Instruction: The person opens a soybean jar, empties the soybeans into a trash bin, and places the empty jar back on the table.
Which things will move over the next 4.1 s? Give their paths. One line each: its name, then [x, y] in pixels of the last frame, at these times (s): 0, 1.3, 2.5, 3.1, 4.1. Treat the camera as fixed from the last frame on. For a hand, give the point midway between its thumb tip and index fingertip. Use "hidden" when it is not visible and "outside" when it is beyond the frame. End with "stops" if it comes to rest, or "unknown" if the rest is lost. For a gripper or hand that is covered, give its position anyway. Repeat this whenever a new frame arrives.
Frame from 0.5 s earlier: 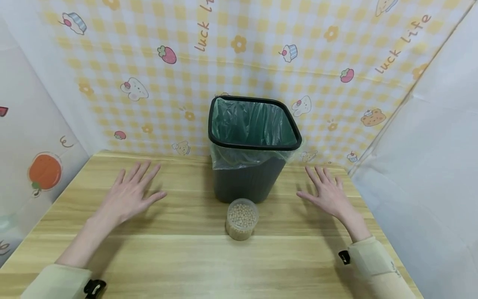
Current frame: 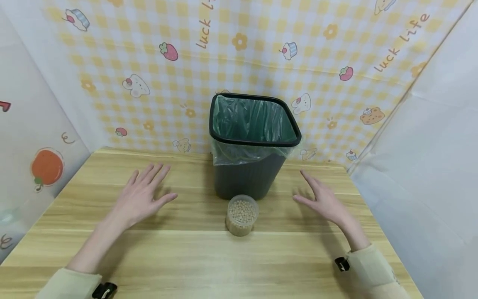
clear plastic jar: [241, 218] [241, 218] [243, 215] [244, 209] [245, 207]
left hand: [168, 180] [220, 204] [241, 209] [241, 204] [244, 201]
right hand: [296, 183] [252, 212] [241, 216] [241, 210] [237, 208]

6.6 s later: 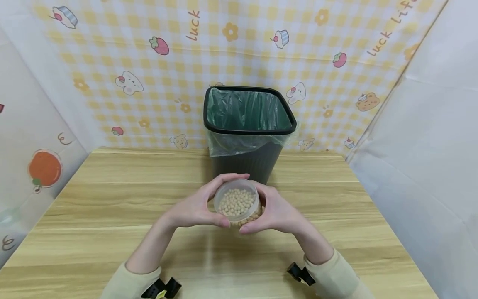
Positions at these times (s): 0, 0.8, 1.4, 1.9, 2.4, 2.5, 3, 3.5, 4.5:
clear plastic jar: [242, 208] [244, 197] [240, 222] [241, 200] [242, 191] [242, 191] [251, 185] [264, 181] [315, 166]
round translucent jar lid: [236, 201] [239, 189] [235, 213] [234, 194] [238, 185] [237, 184] [217, 183] [213, 199] [226, 233]
left hand: [237, 200] [234, 187] [233, 211] [236, 195] [238, 184] [237, 183] [218, 182] [212, 198] [224, 229]
right hand: [233, 210] [235, 199] [231, 221] [232, 202] [237, 193] [237, 193] [244, 188] [258, 183] [306, 164]

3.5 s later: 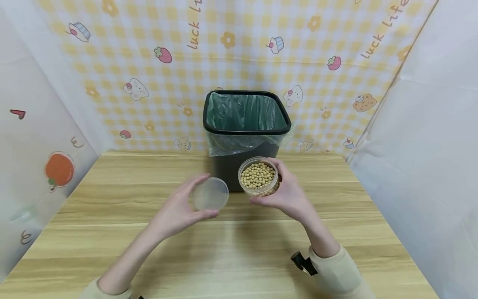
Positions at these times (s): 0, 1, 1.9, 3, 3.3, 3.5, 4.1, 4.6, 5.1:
clear plastic jar: [259, 178] [307, 163] [321, 157] [322, 112] [313, 98] [303, 92] [274, 87] [264, 91] [259, 92]
round translucent jar lid: [211, 195] [224, 228] [221, 233] stops
left hand: [210, 194] [223, 225] [220, 234] [194, 143] [199, 126] [201, 123] [200, 127] stops
right hand: [254, 180] [299, 162] [315, 151] [316, 104] [305, 91] [295, 86] [269, 84] [259, 91] [254, 93]

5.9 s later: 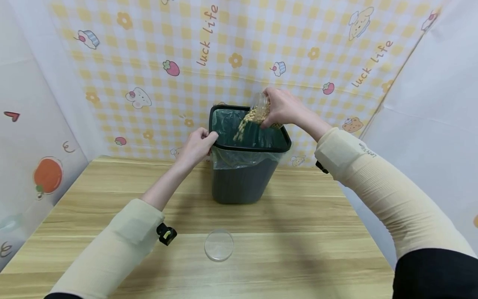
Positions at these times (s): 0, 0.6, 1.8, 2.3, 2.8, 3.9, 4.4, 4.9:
clear plastic jar: [265, 110] [264, 109] [263, 109] [263, 109] [261, 111] [260, 111] [254, 114] [253, 112]
right hand: [260, 111] [260, 110] [259, 110] [260, 110] [259, 111] [255, 108] [252, 106] [249, 109]

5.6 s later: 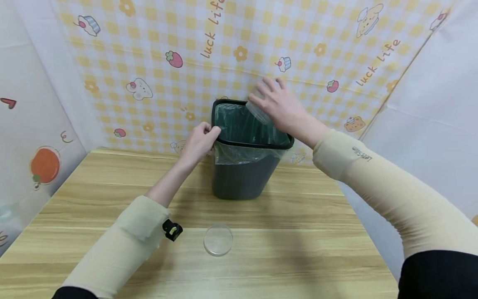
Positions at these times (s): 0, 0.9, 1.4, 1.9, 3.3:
clear plastic jar: [261, 105] [327, 120] [329, 157] [294, 192] [256, 227]
left hand: [212, 133] [212, 133] [212, 132] [213, 130] [195, 150]
right hand: [260, 101] [322, 115] [322, 156] [288, 193] [253, 230]

